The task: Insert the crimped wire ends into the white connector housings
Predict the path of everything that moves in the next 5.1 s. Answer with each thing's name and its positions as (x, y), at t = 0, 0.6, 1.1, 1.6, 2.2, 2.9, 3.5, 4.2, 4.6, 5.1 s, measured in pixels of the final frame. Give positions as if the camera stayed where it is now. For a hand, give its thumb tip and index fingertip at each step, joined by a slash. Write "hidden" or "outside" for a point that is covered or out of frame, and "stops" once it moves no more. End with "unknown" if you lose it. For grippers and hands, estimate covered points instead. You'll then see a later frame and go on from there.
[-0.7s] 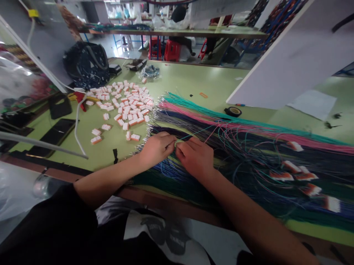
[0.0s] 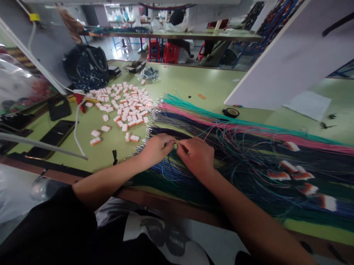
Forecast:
left hand: (172, 141)/(176, 146) (170, 142)/(178, 136) (171, 141)/(174, 134) (174, 143)/(177, 146) (170, 141)/(171, 149) (173, 141)/(179, 131) (174, 143)/(179, 134) (174, 147)/(182, 138) (175, 147)/(181, 138) (176, 147)/(179, 140)

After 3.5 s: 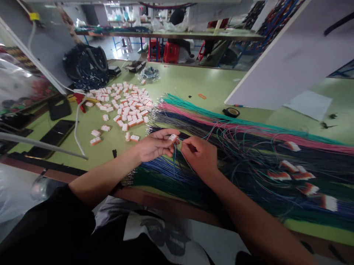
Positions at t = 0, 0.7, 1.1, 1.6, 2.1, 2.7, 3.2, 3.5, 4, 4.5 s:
pink crimped wire: hidden hidden hidden hidden hidden (199, 110) (188, 123) (179, 133) (178, 135) (176, 137)
left hand: (175, 143)/(179, 134) (175, 146)/(182, 138) (176, 147)/(181, 138) (177, 147)/(179, 140) (179, 147)/(179, 140) (174, 144)/(174, 137) (171, 142)/(171, 135) (170, 142)/(169, 133) (172, 135)/(169, 132) (174, 135)/(169, 132)
right hand: (184, 143)/(182, 149) (182, 144)/(182, 152) (181, 144)/(180, 147) (181, 145)/(181, 150) (181, 144)/(180, 148) (199, 114)/(194, 116) unknown

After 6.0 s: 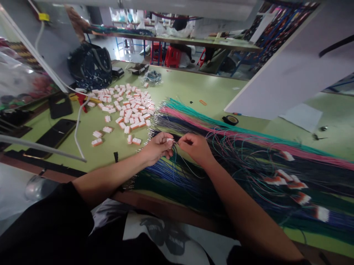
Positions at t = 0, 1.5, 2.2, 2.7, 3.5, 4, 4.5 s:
white and orange connector housing with wires: (169, 141) (195, 121) (219, 135) (219, 133) (208, 126) (210, 125) (218, 127)
black tape roll: (231, 120) (231, 120) (231, 120) (231, 120) (232, 115) (218, 140) (216, 142)
pink crimped wire: (177, 143) (196, 133) hidden hidden hidden hidden hidden
left hand: (179, 141)/(171, 139) (200, 124)/(202, 121) (212, 141)/(207, 148) (211, 146)/(209, 153) (203, 138)/(200, 145) (201, 138)/(201, 136) (200, 141)/(207, 139)
right hand: (180, 143)/(179, 146) (187, 141)/(187, 152) (218, 127)/(213, 128) (216, 126)/(213, 130) (231, 116)/(226, 117) (215, 140)/(215, 148) (209, 139)/(207, 144)

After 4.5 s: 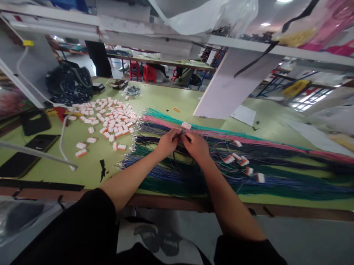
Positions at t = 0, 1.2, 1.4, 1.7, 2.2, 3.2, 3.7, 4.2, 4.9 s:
white and orange connector housing with wires: (186, 126) (193, 132) (198, 131) (192, 132) (188, 127) (229, 172) hidden hidden (226, 163)
black tape roll: (186, 138) (175, 129) (186, 136) (187, 142) hidden hidden (187, 120) (190, 122) (194, 125)
left hand: (175, 139)/(180, 137) (185, 138)/(184, 134) (186, 140)/(186, 135) (183, 139)/(184, 136) (181, 135)/(183, 138) (224, 169)/(220, 167) (173, 163)/(183, 161) unknown
right hand: (182, 136)/(181, 141) (181, 139)/(177, 135) (190, 131)/(186, 132) (185, 135)/(185, 134) (181, 138)/(180, 144) (218, 106)/(207, 110) (186, 120)/(185, 116) (181, 127)/(186, 119) (143, 184)/(143, 181)

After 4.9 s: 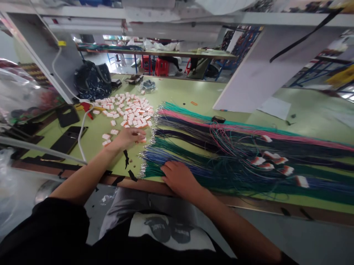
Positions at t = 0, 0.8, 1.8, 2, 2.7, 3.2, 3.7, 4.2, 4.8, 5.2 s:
white and orange connector housing: (136, 135) (148, 148) (150, 151) (150, 150) (151, 152) (144, 166) (147, 164) (149, 161) (150, 155) (150, 153)
dark green crimped wire: (163, 169) (162, 162) (158, 156) (158, 155) (156, 157) hidden hidden hidden hidden hidden
blue crimped wire: hidden hidden hidden hidden hidden (162, 157) (162, 148) (157, 150) (156, 155) (159, 158)
left hand: (144, 137)/(145, 135) (151, 144)/(154, 146) (154, 148)/(156, 147) (154, 149)/(155, 149) (156, 153)/(154, 154) (146, 170)/(150, 167) (151, 165)/(155, 162) (153, 161)/(161, 157) (153, 156)/(157, 151) (152, 154)/(156, 150)
right hand: (164, 176)/(164, 174) (164, 164)/(162, 165) (162, 156)/(160, 163) (162, 156)/(160, 163) (158, 157)/(157, 163) (164, 159)/(163, 161) (167, 151)/(162, 150) (163, 150)/(160, 150) (161, 155)/(154, 156) (163, 157)/(161, 160)

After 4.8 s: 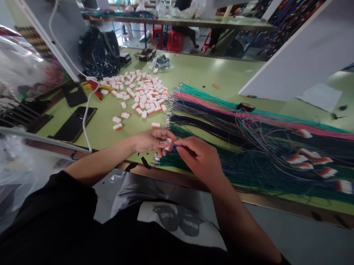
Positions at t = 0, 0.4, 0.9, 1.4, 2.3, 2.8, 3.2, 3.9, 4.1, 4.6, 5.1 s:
white and orange connector housing: (169, 144) (169, 142) (169, 142) (170, 141) (165, 155) (167, 147) (170, 140) (170, 138) stops
dark green crimped wire: hidden hidden hidden hidden (197, 138) (204, 133) (178, 141) stops
left hand: (171, 145)/(174, 141) (171, 144)/(174, 139) (174, 144)/(174, 140) (176, 145)/(173, 141) (169, 158)/(170, 155) (171, 150)/(172, 146) (171, 145)/(173, 139) (172, 144)/(173, 138) (172, 143)/(173, 138) (176, 143)/(174, 136) (176, 142)/(174, 137)
right hand: (181, 146)/(173, 146) (183, 148)/(179, 151) (184, 148)/(182, 154) (180, 148)/(178, 152) (200, 140)/(197, 141) (204, 137)/(202, 134) (183, 142)/(179, 145) (181, 145)/(178, 150) stops

